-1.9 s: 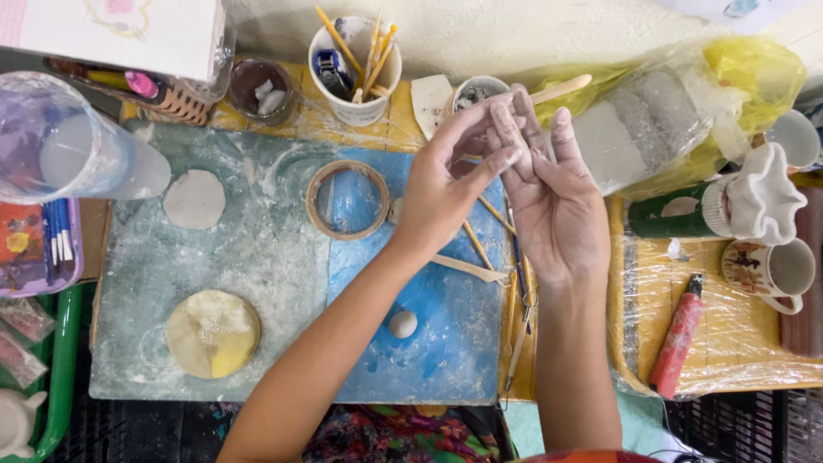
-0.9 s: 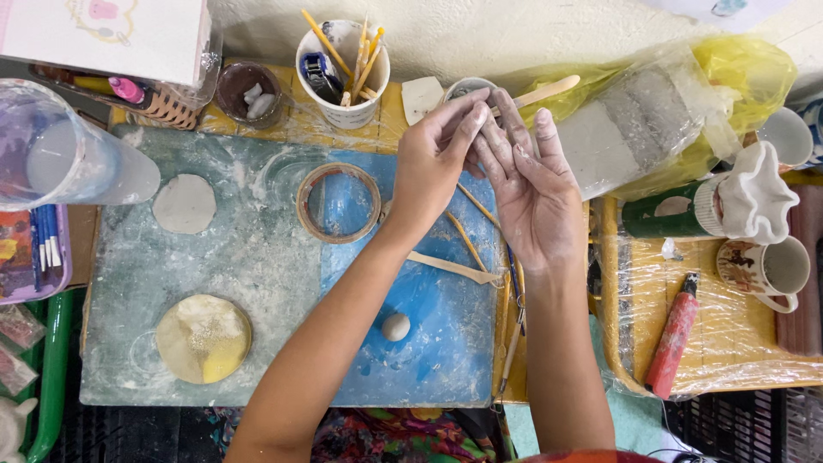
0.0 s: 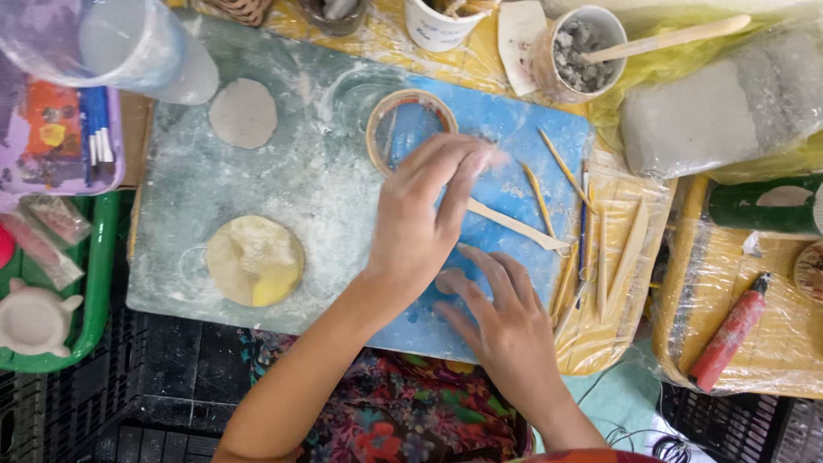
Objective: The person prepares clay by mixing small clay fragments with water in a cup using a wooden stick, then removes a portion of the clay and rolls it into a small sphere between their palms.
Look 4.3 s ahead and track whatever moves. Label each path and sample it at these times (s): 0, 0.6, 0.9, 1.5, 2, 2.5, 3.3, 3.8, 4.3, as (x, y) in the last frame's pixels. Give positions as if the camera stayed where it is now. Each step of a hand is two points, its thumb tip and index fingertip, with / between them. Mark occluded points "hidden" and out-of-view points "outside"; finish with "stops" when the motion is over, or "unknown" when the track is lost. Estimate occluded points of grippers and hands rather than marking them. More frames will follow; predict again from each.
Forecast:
small gray clay ball: hidden hidden (432, 332) (427, 338) (456, 355) (409, 348) (400, 353) (410, 347) (427, 319)
left hand: (486, 168)/(497, 156) (422, 234)/(497, 210) (352, 316)/(426, 191) (375, 349)/(376, 201) (426, 361)/(492, 195) (496, 396)/(535, 244) (300, 295)/(345, 176) (334, 279)/(402, 182) (373, 243)/(458, 192)
right hand: (441, 310)/(450, 276) (398, 330)/(434, 210) (454, 312)/(538, 223) (496, 360)/(538, 249) (479, 334)/(500, 207) (371, 361)/(361, 220) (476, 319)/(504, 226) (497, 310)/(553, 240) (410, 341)/(442, 291)

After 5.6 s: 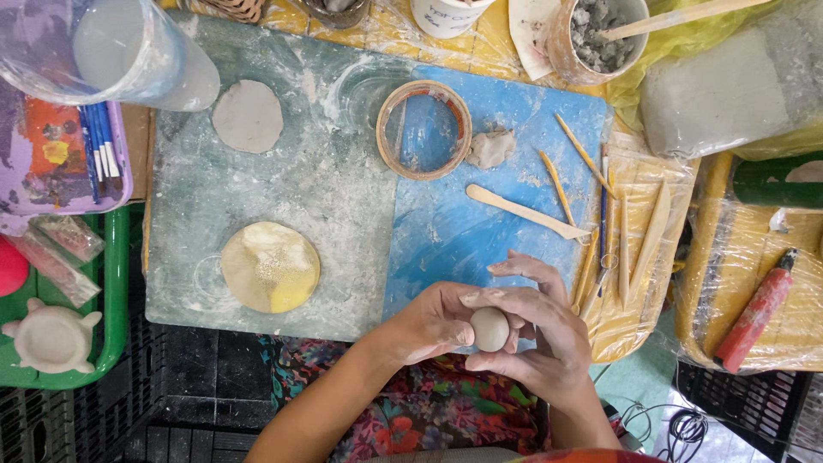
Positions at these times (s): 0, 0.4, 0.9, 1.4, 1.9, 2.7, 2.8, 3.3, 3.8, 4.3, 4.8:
small gray clay ball: (489, 329) (486, 332) (491, 327) (485, 242) (481, 247) (501, 277) (499, 279) (495, 273) (481, 265) (488, 273) (491, 276)
left hand: (465, 333)/(509, 316) (472, 345)/(504, 335) (480, 332)/(507, 321) (464, 236)/(484, 228) (459, 241)/(475, 234) (494, 308)/(495, 256) (493, 309)/(495, 263) (487, 298)/(487, 256) (476, 273)/(485, 241) (483, 285)/(496, 254) (481, 291)/(494, 259)
right hand: (462, 366)/(487, 300) (460, 365)/(483, 305) (487, 370)/(488, 300) (494, 288)/(509, 242) (500, 290)/(505, 253) (504, 304)/(514, 258) (502, 306)/(511, 261) (498, 301)/(500, 253) (488, 295)/(488, 247) (498, 296)/(489, 256) (502, 305)/(498, 257)

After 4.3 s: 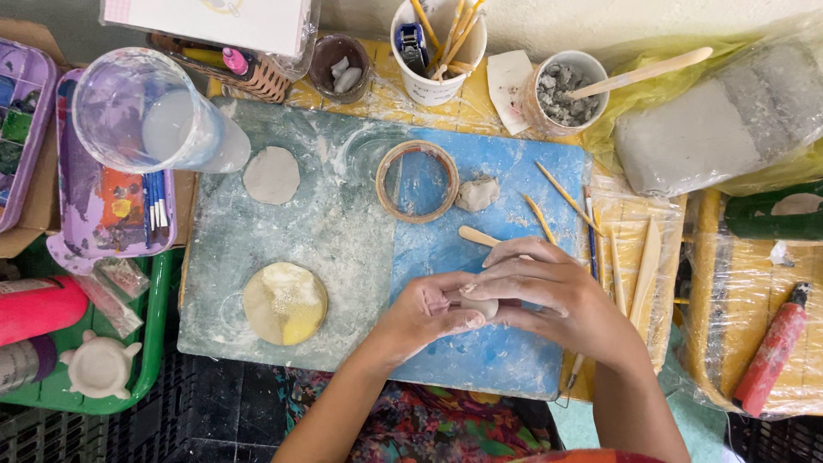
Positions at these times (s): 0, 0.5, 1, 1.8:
left hand: (478, 317)/(490, 289) (477, 324)/(489, 294) (477, 334)/(493, 310) (474, 338)/(491, 314)
right hand: (488, 325)/(474, 286) (491, 332)/(480, 286) (500, 331)/(491, 304) (496, 327)/(494, 309)

